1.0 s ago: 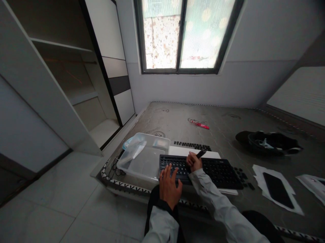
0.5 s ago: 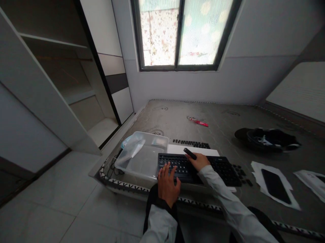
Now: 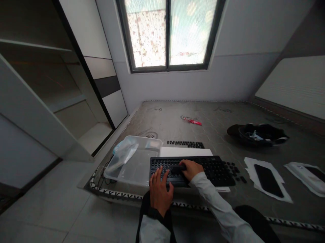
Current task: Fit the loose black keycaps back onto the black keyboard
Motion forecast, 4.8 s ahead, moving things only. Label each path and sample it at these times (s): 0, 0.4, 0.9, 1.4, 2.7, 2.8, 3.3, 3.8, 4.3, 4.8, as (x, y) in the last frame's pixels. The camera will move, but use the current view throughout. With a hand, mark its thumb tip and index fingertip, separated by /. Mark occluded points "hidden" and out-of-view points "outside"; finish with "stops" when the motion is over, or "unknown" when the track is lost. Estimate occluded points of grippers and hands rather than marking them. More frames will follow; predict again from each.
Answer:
black keycap puller tool: (179, 167) (184, 168) (211, 158) (218, 157) (226, 158) (226, 158) (226, 158) (226, 158) (235, 157) (229, 160)
left hand: (167, 182)/(169, 171) (168, 181)/(169, 170) (184, 172)/(184, 166) (210, 162)/(209, 157) (188, 144)/(186, 143) (188, 145)/(186, 143) (189, 145)/(186, 143) (188, 146)/(188, 143) (188, 144)/(186, 145) (166, 184)/(166, 171)
right hand: (183, 169)/(180, 166) (185, 169)/(182, 166) (204, 160)/(202, 158) (210, 159)/(206, 158) (223, 157)/(221, 158) (223, 157)/(221, 158) (224, 156)/(221, 158) (223, 156)/(221, 157) (230, 155)/(227, 159) (220, 158)/(217, 161)

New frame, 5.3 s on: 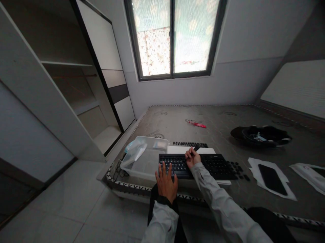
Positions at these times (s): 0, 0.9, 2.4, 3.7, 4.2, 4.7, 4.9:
black keycap puller tool: (196, 149) (189, 149) (180, 157) (190, 150) (189, 156) (202, 153) (208, 151)
right hand: (193, 145)/(192, 153) (185, 145)/(186, 153) (176, 154)/(180, 160) (185, 153)/(189, 155) (188, 161)/(188, 160) (199, 158)/(199, 156) (202, 154)/(204, 153)

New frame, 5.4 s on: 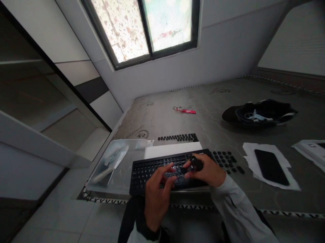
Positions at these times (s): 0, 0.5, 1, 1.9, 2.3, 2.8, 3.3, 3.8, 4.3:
black keycap puller tool: (196, 163) (201, 163) (213, 151) (221, 154) (221, 154) (221, 154) (221, 154) (226, 150) (216, 158)
black keycap: (183, 170) (193, 173) (178, 145) hidden hidden hidden hidden hidden hidden
left hand: (173, 176)/(173, 166) (191, 178)/(195, 170) (179, 148)/(180, 143) (176, 139)/(176, 136) (176, 140)/(176, 138) (176, 140)/(176, 138) (176, 140)/(176, 138) (173, 136)/(170, 139) (134, 209)/(133, 195)
right hand: (183, 178)/(185, 169) (194, 182)/(194, 172) (208, 155)/(206, 152) (216, 154)/(215, 155) (216, 154)/(214, 155) (216, 154)/(214, 156) (217, 154)/(215, 155) (220, 151)/(220, 153) (206, 158)/(208, 163)

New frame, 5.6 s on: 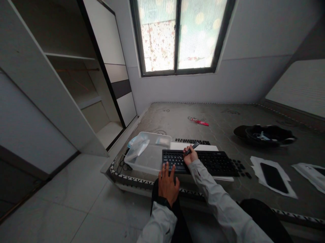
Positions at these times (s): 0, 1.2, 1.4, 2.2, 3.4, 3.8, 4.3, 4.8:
black keycap puller tool: (193, 147) (192, 148) (191, 147) (187, 144) (186, 143) (182, 143) (184, 149) (186, 149)
right hand: (190, 142)/(190, 149) (190, 142)/(189, 148) (188, 142)/(187, 147) (183, 142)/(184, 146) (181, 143)/(183, 145) (178, 143)/(180, 149) (178, 147)/(180, 154) (179, 147)/(183, 153)

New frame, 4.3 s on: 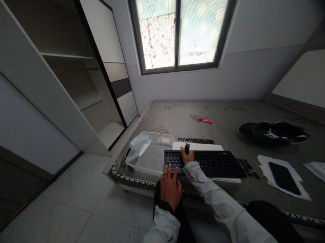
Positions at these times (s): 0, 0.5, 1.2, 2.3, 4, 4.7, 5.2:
black keycap puller tool: (187, 149) (189, 149) (186, 151) (201, 157) (235, 154) stops
left hand: (176, 181)/(177, 167) (176, 181)/(177, 167) (176, 182)/(177, 167) (197, 163)/(200, 161) (196, 141)/(193, 138) stops
right hand: (180, 147)/(183, 155) (182, 147)/(186, 154) (184, 154)/(189, 153) (199, 161)/(198, 157) (236, 155)/(230, 153) stops

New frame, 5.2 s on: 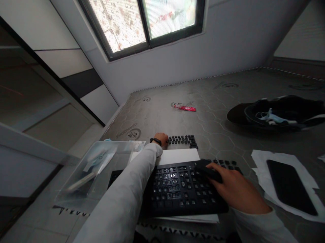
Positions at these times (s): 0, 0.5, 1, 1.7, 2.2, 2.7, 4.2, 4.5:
black keycap puller tool: (209, 173) (215, 170) (210, 173) (143, 188) (138, 179) (135, 177) (126, 170) (119, 175)
left hand: (167, 143)/(166, 140) (167, 138)/(164, 136) (136, 197)/(141, 187) (114, 226)/(112, 204) (113, 227)/(111, 205) stops
right hand: (210, 176)/(204, 173) (214, 175)/(209, 171) (208, 179)/(205, 176) (133, 178)/(137, 191) (130, 168)/(134, 181) (126, 164)/(131, 177) (113, 173)/(124, 175) (107, 180)/(119, 181)

